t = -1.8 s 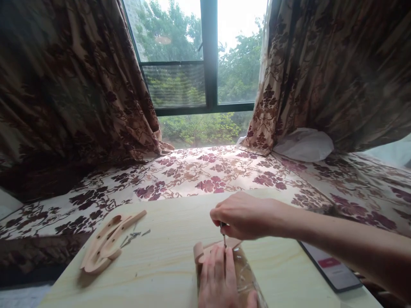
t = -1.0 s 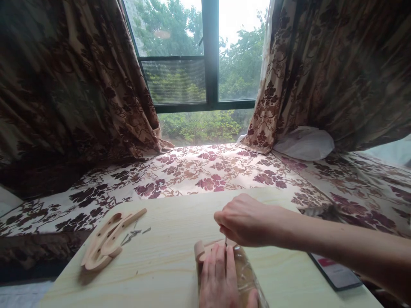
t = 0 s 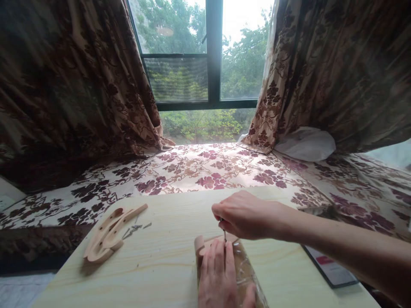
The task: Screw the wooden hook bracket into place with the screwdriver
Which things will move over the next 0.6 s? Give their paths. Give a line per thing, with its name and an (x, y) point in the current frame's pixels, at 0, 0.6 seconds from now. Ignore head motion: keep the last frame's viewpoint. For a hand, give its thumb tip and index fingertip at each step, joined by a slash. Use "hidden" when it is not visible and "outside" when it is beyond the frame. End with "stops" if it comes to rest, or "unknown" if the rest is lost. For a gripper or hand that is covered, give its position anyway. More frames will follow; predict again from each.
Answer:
black and red screwdriver: (223, 226) (259, 222)
right hand: (224, 223)/(223, 222) (263, 216)/(262, 222)

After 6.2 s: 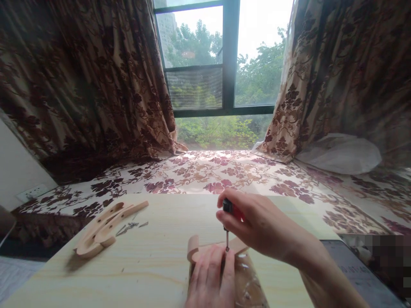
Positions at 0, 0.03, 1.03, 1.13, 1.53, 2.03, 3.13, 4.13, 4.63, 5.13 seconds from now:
small metal screw: (227, 249) (228, 249) (228, 250) (228, 250) (229, 249) (228, 250) (229, 249) (228, 251) (225, 240) (223, 247)
right hand: (220, 214)/(225, 218) (220, 216)/(225, 219) (219, 217)/(229, 221) (219, 211)/(229, 216) (219, 211)/(228, 217) (218, 212)/(227, 218) (221, 204)/(229, 211) (214, 210)/(226, 215) (219, 204)/(229, 210) (221, 207)/(230, 213)

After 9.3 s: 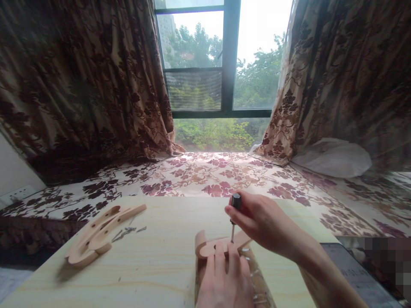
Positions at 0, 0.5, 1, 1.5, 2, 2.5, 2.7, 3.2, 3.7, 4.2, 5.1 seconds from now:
left hand: (239, 276)/(240, 256) (249, 296)/(242, 257) (261, 295)/(244, 256) (260, 300)/(246, 256) (266, 303)/(245, 255) (265, 303)/(247, 257) (266, 302)/(246, 256) (263, 300)/(246, 256) (265, 302)/(248, 258) (262, 297)/(245, 257) (267, 303)/(245, 257)

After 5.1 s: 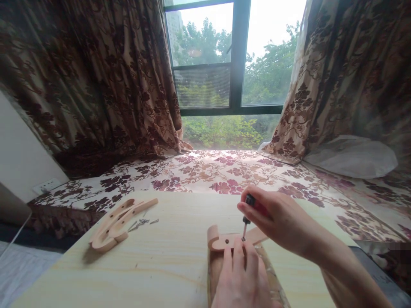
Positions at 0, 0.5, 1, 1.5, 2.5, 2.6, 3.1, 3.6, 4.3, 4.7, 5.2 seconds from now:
left hand: (278, 298)/(255, 253) (275, 296)/(256, 251) (277, 297)/(257, 253) (275, 295)/(255, 253) (258, 265)/(257, 254) (250, 263)/(255, 254) (276, 287)/(255, 254) (273, 296)/(256, 251) stops

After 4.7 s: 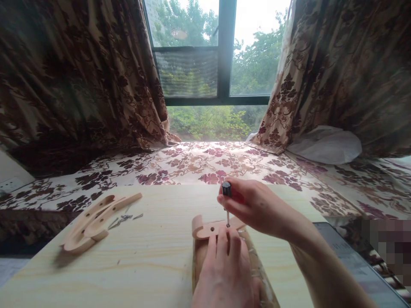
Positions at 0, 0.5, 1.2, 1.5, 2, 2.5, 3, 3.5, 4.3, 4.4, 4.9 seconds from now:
right hand: (222, 197)/(233, 203) (223, 195)/(232, 200) (224, 191)/(237, 195) (225, 192)/(234, 197) (222, 192)/(232, 198) (223, 192)/(234, 198) (224, 192)/(237, 197) (225, 189)/(235, 194) (225, 194)/(233, 198) (226, 188)/(236, 194) (225, 189)/(238, 196)

